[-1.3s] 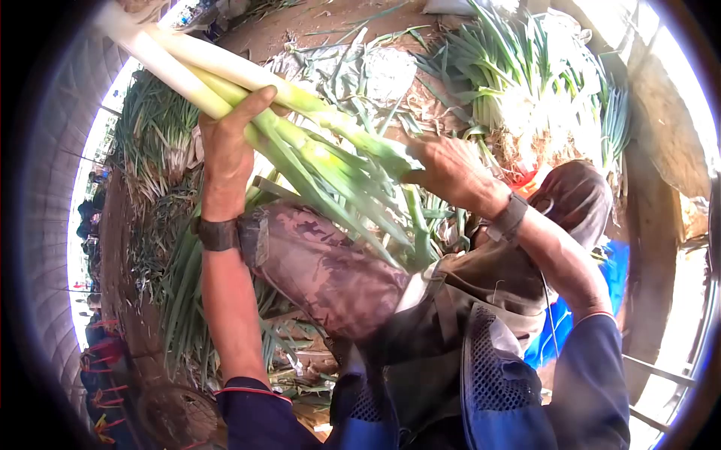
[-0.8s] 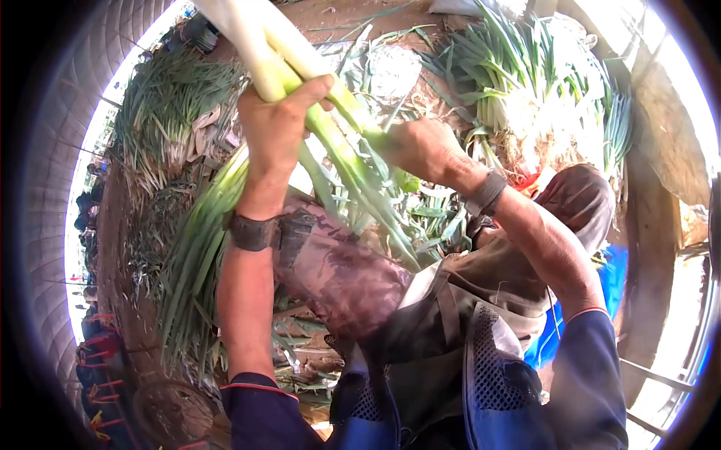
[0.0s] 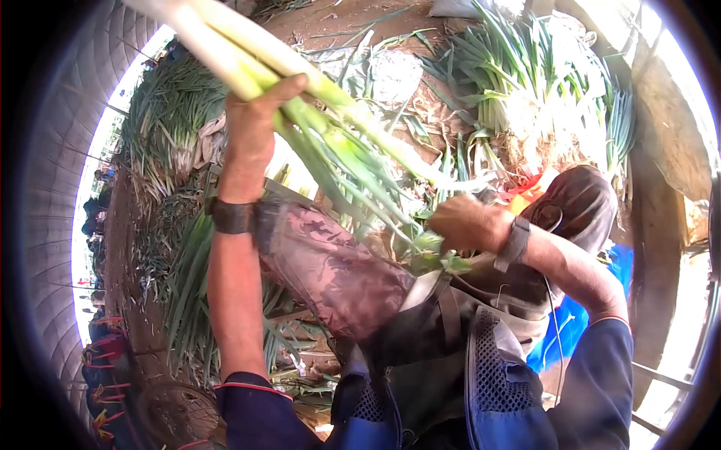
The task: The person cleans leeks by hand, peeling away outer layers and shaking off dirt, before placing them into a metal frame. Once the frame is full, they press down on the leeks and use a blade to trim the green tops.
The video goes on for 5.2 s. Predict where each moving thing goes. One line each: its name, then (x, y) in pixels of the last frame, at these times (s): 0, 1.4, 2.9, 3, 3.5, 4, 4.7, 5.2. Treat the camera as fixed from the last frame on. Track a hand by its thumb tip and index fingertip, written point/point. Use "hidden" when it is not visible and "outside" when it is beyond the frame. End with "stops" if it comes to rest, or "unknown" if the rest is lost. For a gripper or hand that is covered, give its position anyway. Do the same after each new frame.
bunch of three leeks: (291, 103) (425, 125) (471, 86) (476, 62) (412, 50) (326, 80) (139, 227) (139, 336)
left hand: (303, 74)/(298, 63) (364, 72)/(377, 61) (469, 95)/(437, 41) (475, 65)/(448, 4) (396, 38)/outside (279, 98)/(290, 39) (110, 292)/(92, 252) (128, 350)/(111, 323)
right hand: (438, 250)/(441, 233) (401, 44)/(377, 22) outside unknown

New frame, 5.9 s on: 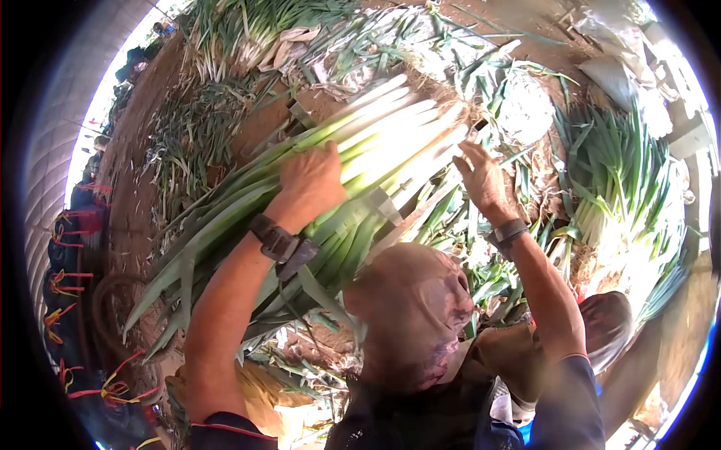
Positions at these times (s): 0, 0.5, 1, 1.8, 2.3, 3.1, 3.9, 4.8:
bunch of three leeks: (310, 155) (310, 169) (300, 168) (300, 168) (300, 168) hidden hidden hidden
single leek with short green top: hidden hidden hidden hidden hidden (581, 199) (571, 188) (472, 183)
left hand: (324, 180)/(325, 151) (349, 180)/(355, 143) (294, 251)/(317, 212) (226, 305)/(227, 253) (336, 165)/(315, 132) (306, 167)/(311, 135) (322, 165)/(321, 131) (445, 137)/(452, 132)
right hand: (457, 157)/(460, 143) (380, 143)/(393, 105) (382, 142)/(400, 104) (379, 142)/(405, 108) (376, 145)/(392, 116) (576, 217)/(583, 205) (554, 222)/(551, 215) (513, 299)/(529, 240)

